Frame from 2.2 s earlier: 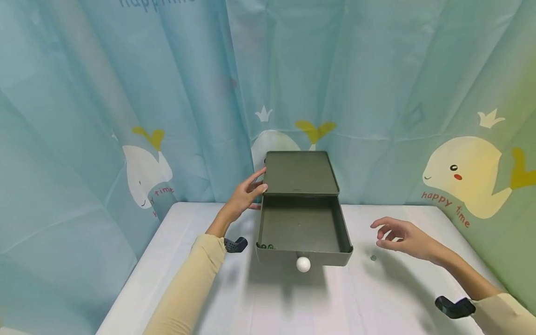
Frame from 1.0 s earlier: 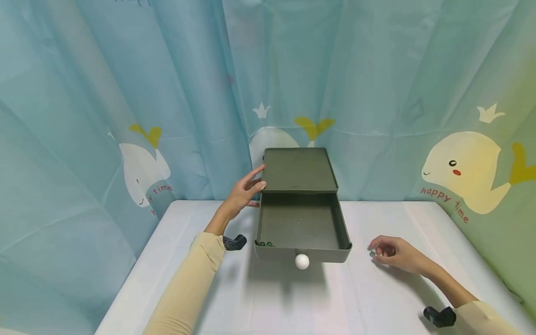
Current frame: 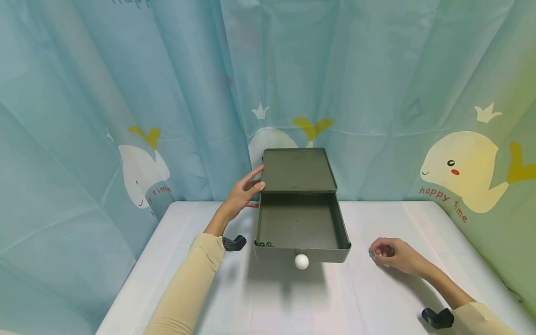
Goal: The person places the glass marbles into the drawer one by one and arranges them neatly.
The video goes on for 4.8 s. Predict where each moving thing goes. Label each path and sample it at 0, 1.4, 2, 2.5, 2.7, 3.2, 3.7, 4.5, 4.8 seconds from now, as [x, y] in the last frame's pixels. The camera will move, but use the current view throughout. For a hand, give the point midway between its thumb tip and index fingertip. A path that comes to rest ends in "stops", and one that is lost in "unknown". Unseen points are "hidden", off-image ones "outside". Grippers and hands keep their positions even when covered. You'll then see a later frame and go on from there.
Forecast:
green glass marble: [372, 254] [371, 253] [371, 247] [374, 234] [377, 226] [383, 201] [381, 191] [341, 187] [324, 188]
right hand: [374, 257] [373, 256] [373, 252] [375, 238] [378, 230] [385, 206] [383, 196] [345, 191] [327, 192]

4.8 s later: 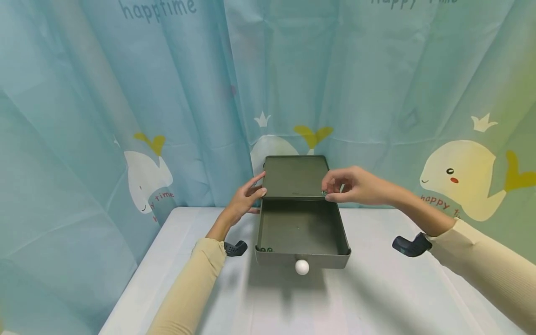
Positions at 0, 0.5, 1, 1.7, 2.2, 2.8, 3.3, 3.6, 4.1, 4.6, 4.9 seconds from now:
green glass marble: [324, 194] [296, 195] [276, 203] [273, 208] [269, 238] hidden hidden hidden hidden hidden hidden
right hand: [327, 197] [298, 199] [278, 208] [274, 211] [272, 209] [281, 209] [301, 213] [318, 219] [336, 237] [329, 270] [317, 284]

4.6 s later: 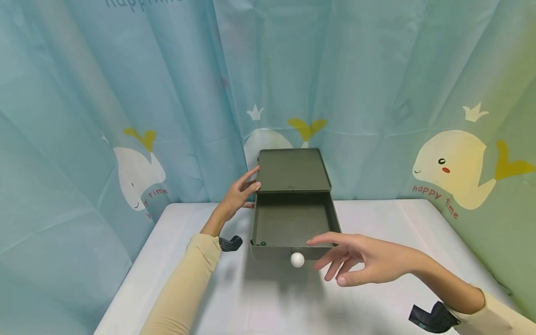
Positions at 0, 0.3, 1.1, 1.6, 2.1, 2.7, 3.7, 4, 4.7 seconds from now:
dark green drawer with white knob: [296, 228] [296, 228] [296, 228] [297, 228] [297, 228] [298, 226] [296, 205] [295, 202] [294, 197]
right hand: [324, 264] [312, 277] [293, 273] [293, 266] [292, 266] [294, 263] [291, 231] [290, 221] [289, 208]

